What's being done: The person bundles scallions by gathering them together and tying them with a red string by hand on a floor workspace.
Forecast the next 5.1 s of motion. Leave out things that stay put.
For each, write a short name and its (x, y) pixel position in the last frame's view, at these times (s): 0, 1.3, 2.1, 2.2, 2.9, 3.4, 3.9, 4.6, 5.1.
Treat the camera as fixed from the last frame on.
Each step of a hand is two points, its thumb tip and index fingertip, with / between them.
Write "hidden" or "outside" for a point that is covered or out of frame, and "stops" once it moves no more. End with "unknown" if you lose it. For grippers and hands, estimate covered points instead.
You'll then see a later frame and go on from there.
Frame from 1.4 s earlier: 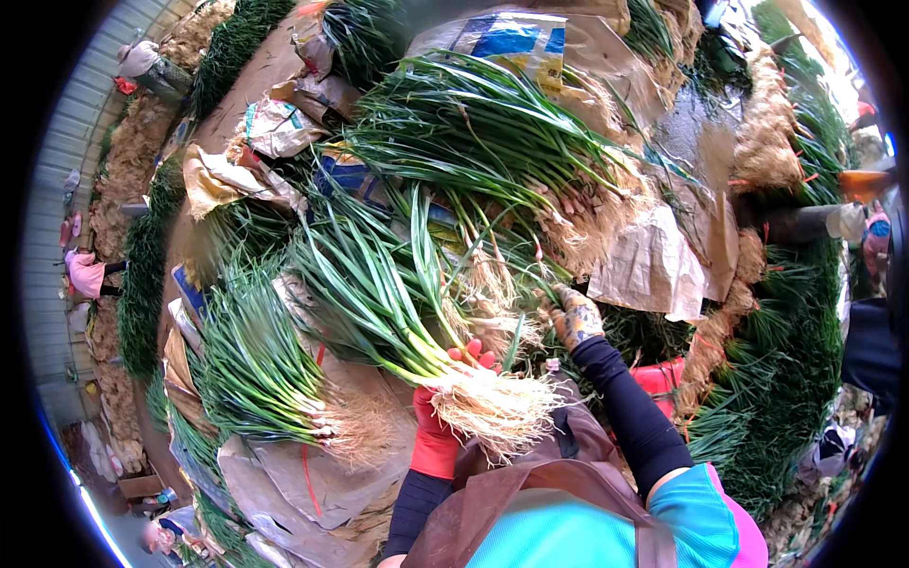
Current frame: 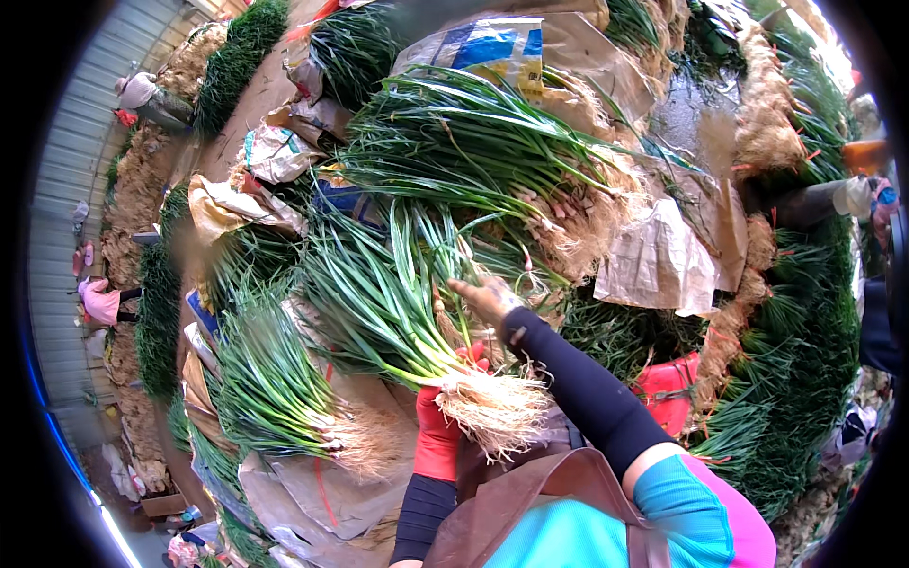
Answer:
left hand: (430, 377)/(462, 351) (420, 395)/(456, 361) (409, 405)/(447, 368) (410, 402)/(446, 366) (397, 403)/(437, 366) (417, 398)/(458, 369) (407, 394)/(440, 369) (423, 395)/(456, 368) (415, 391)/(466, 371)
right hand: (453, 291)/(466, 282) (479, 347)/(477, 340) (444, 328)/(442, 341) (451, 340)/(451, 351) (472, 272)/(481, 276) (495, 362)/(488, 352) (460, 323)/(455, 338) (465, 351)/(471, 346) (487, 335)/(491, 336)

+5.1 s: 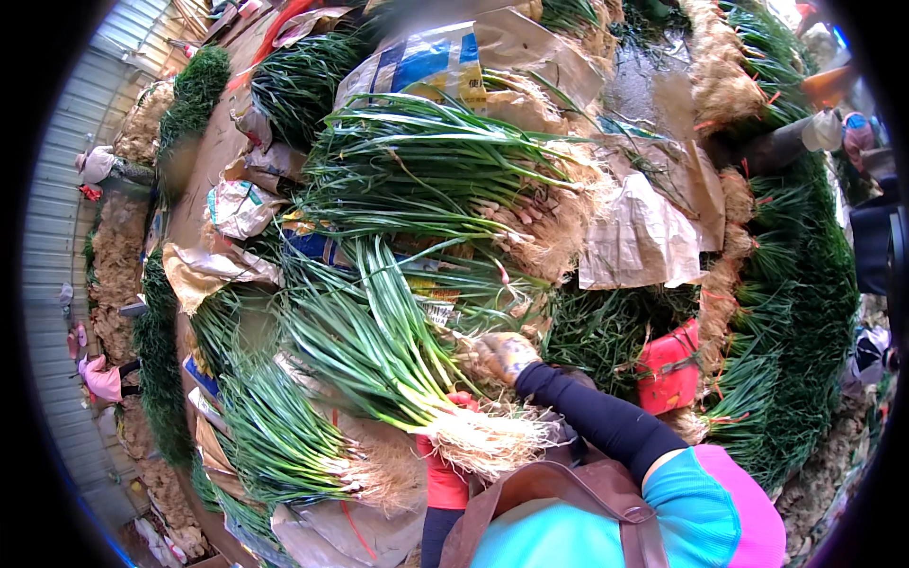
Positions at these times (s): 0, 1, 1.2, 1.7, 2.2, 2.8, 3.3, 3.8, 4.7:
left hand: (417, 425)/(463, 395) (425, 422)/(467, 387) (430, 417)/(467, 384) (433, 420)/(467, 389) (415, 436)/(452, 404) (420, 432)/(447, 405) (454, 435)/(475, 413) (439, 442)/(459, 416) (415, 437)/(445, 402)
right hand: (476, 357)/(481, 356) (482, 398)/(477, 390) (439, 349)/(455, 333) (458, 363)/(458, 356) (594, 331)/(599, 326) (418, 324)/(417, 328) (407, 286)/(421, 273) (432, 216)/(439, 217) (498, 199)/(504, 198)

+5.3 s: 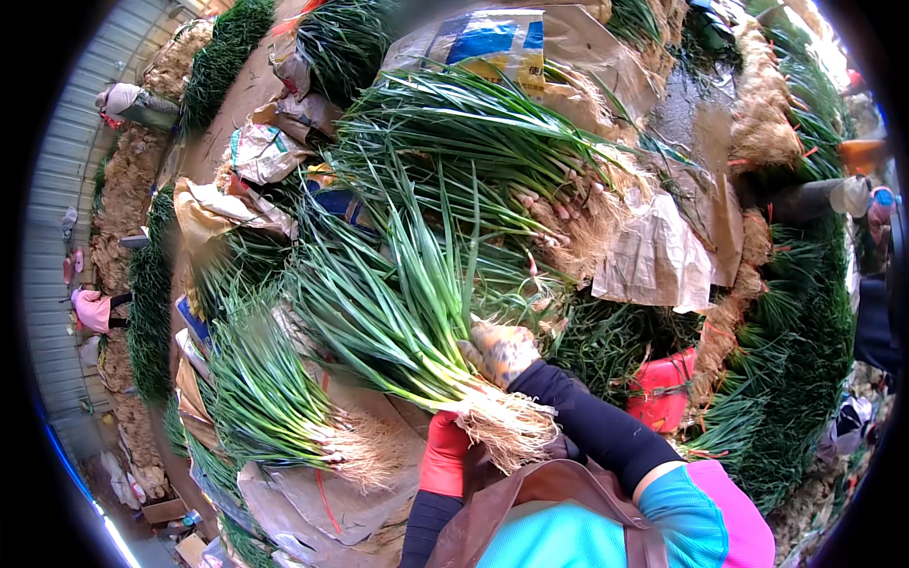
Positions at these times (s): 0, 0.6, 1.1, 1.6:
single scallion: (466, 291) (438, 297) (495, 250) (456, 300)
left hand: (455, 410)/(474, 383) (433, 411)/(467, 375) (424, 405)/(461, 365) (450, 403)/(474, 372)
right hand: (465, 346)/(479, 337) (564, 357)/(571, 358) (516, 296)/(527, 291) (472, 332)/(475, 326)

